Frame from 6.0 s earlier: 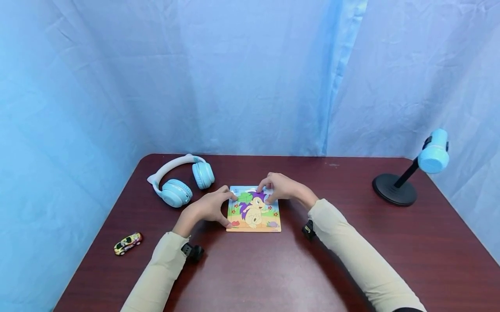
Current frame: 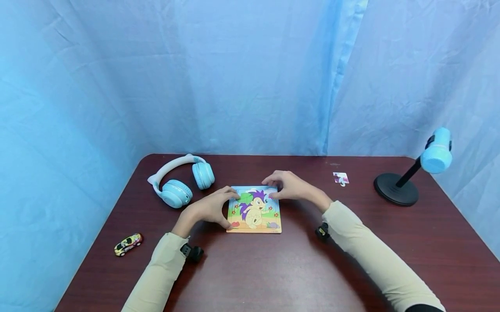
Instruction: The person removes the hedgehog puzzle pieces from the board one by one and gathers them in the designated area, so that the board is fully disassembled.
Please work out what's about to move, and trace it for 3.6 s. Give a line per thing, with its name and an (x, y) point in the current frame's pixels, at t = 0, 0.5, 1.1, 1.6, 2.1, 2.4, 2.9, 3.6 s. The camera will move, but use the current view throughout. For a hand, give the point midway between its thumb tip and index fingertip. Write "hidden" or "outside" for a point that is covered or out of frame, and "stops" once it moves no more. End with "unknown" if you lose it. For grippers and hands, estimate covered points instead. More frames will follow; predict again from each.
purple and green puzzle piece: (255, 194) (254, 194) (255, 194) (255, 194) (255, 194) (256, 194) (257, 193) (276, 182)
right hand: (270, 189) (259, 195) (258, 195) (258, 196) (258, 195) (258, 196) (258, 195) (278, 184)

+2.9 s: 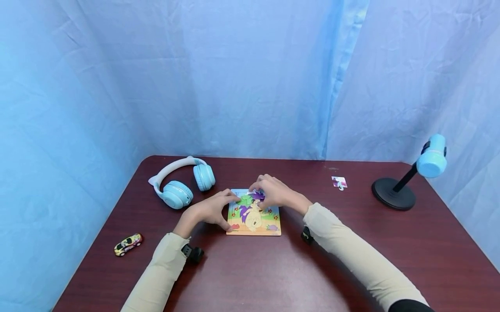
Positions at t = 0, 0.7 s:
purple and green puzzle piece: (256, 195) (275, 185)
right hand: (258, 198) (277, 186)

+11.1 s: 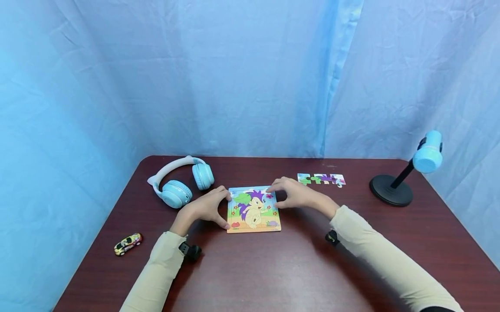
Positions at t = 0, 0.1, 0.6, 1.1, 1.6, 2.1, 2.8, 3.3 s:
right hand: (274, 199) (271, 203) (264, 209) (262, 212) (262, 212) (267, 210) (268, 211) (273, 206)

